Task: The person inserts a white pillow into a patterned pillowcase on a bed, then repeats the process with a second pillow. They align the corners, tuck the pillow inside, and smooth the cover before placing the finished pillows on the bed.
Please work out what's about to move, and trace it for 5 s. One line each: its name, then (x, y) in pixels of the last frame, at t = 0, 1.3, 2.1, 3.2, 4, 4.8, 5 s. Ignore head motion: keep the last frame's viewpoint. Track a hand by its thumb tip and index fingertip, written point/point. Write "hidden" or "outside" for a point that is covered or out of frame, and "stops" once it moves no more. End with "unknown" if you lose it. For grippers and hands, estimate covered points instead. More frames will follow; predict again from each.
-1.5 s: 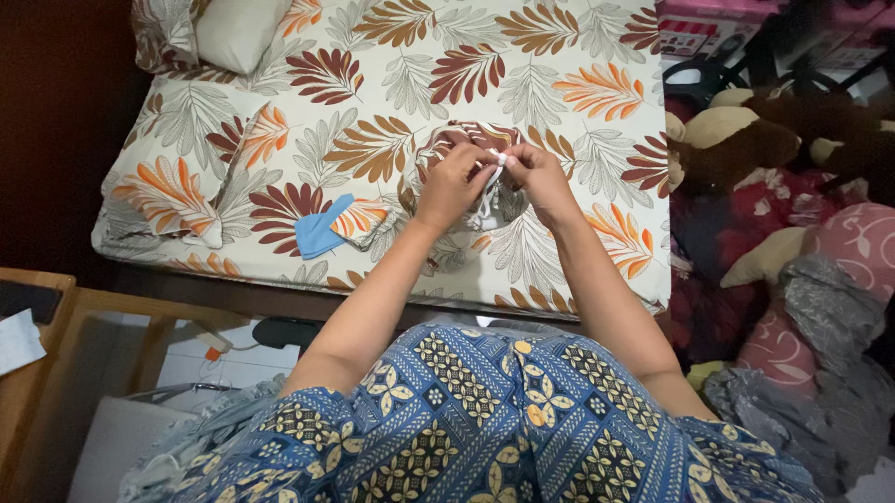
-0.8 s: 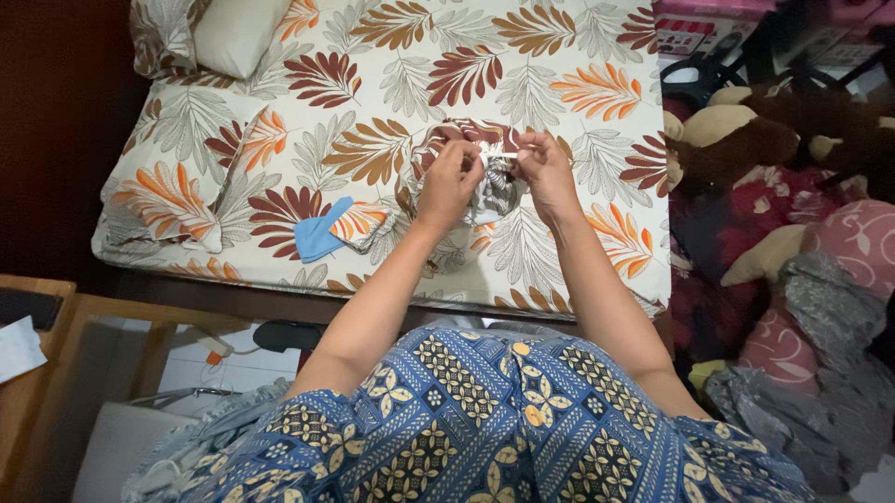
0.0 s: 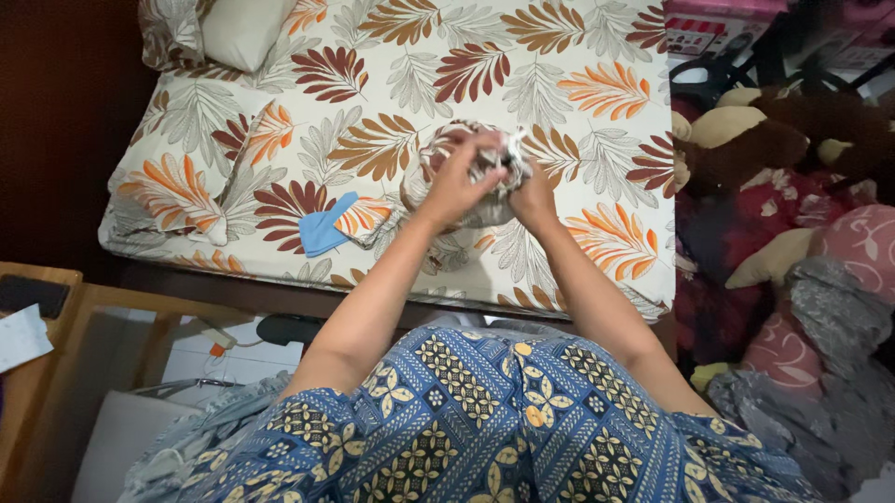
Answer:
bolster pillow in leaf-patterned drawstring cover: (468, 179) (483, 161) (472, 146) (488, 180) (486, 169) (470, 179) (460, 191)
left hand: (503, 173)/(492, 138) (429, 146)/(424, 146) (432, 136)/(431, 122) (431, 113)/(434, 136) (448, 106)/(426, 73) (458, 111)/(455, 80) (455, 118)/(446, 103)
right hand: (505, 179)/(514, 156) (535, 145)/(528, 147) (540, 119)/(520, 119) (493, 183)/(495, 168) (545, 59)/(559, 60) outside (670, 24)/(680, 29)

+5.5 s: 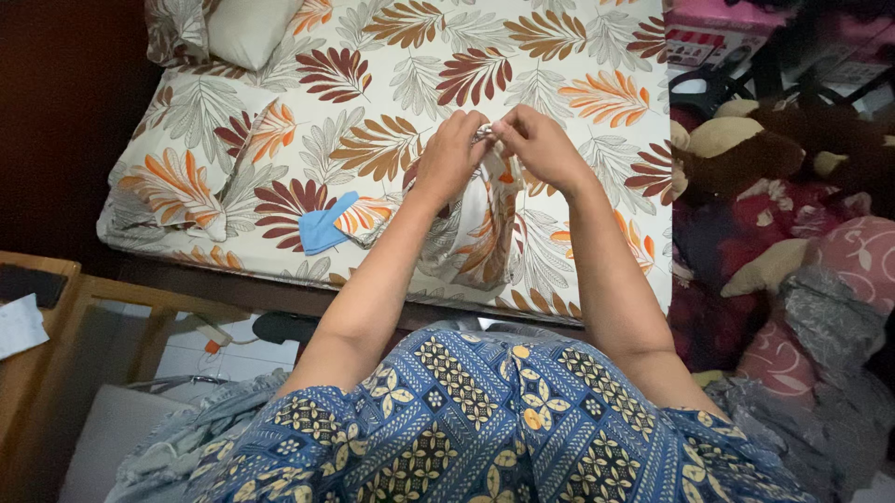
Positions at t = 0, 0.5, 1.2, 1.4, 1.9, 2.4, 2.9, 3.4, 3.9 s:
bolster pillow in leaf-patterned drawstring cover: (470, 210) (472, 212) (472, 229) (469, 230) (470, 233) stops
left hand: (491, 141)/(482, 127) (484, 143)/(486, 128) (486, 137)/(488, 158) (485, 142)/(486, 155) (487, 144)/(489, 164) (487, 131)/(490, 140) (501, 124)/(501, 131) (500, 148)/(503, 143) (507, 149)/(502, 151)
right hand: (493, 127)/(499, 135) (501, 121)/(498, 140) (488, 142)/(495, 157) (493, 141)/(495, 154) (500, 148)/(499, 158) (531, 128)/(519, 138) (520, 134)/(513, 142) (507, 151)/(506, 144) (506, 152)/(498, 156)

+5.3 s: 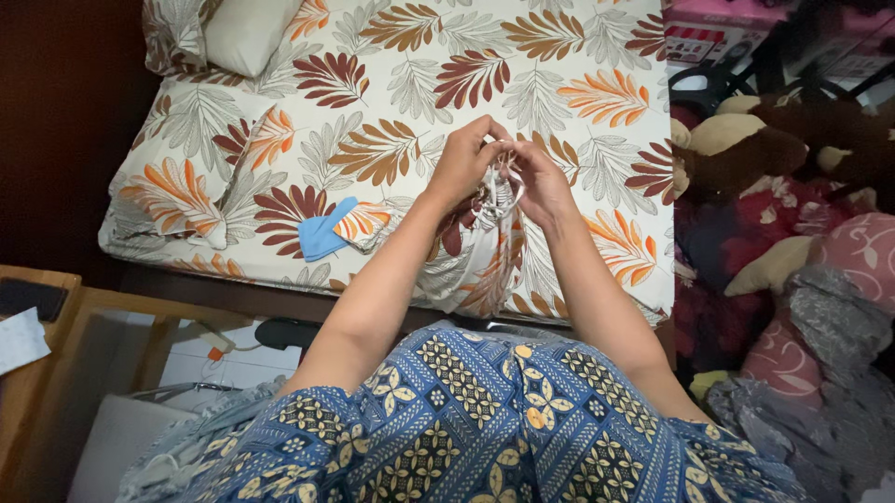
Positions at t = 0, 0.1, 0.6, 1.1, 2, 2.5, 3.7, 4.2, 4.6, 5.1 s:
bolster pillow in leaf-patterned drawstring cover: (473, 240) (469, 238) (480, 239) (476, 242) (469, 243) (471, 242) (476, 246) (474, 245) (471, 248) (494, 249)
left hand: (503, 144)/(501, 143) (500, 143)/(500, 143) (491, 151)/(489, 153) (515, 142)/(505, 130) (508, 146)/(500, 148) (505, 145)/(499, 146) (507, 168)/(503, 167) (510, 167)/(506, 164) (503, 171)/(495, 166) (504, 226)/(486, 181)
right hand: (522, 146)/(512, 149) (526, 144)/(520, 148) (552, 153)/(547, 155) (535, 126)/(530, 128) (516, 158)/(512, 151) (500, 169)/(505, 162) (515, 159)/(511, 159) (514, 161)/(508, 162) (524, 160)/(521, 149) (553, 152)/(561, 139)

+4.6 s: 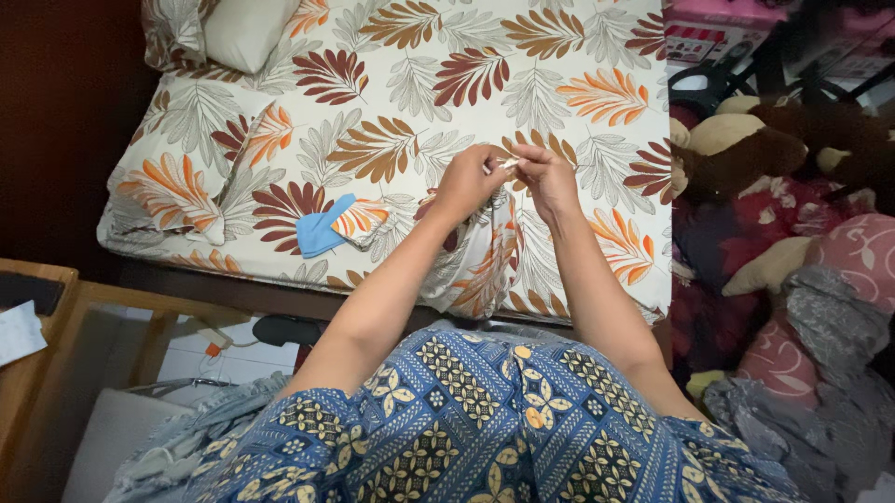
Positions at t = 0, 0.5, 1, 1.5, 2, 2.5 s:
bolster pillow in leaf-patterned drawstring cover: (470, 247) (493, 249) (514, 164) (417, 142) (415, 218) (413, 214)
left hand: (502, 170)/(494, 165) (503, 225)/(485, 180) (493, 125)/(477, 107) (314, 67)/(297, 68) (326, 209)/(317, 223) (328, 213)/(321, 225)
right hand: (524, 159)/(521, 148) (553, 151)/(561, 139) (530, 248)/(522, 215) (517, 172)/(525, 173) (505, 210)/(505, 201) (504, 211)/(505, 205)

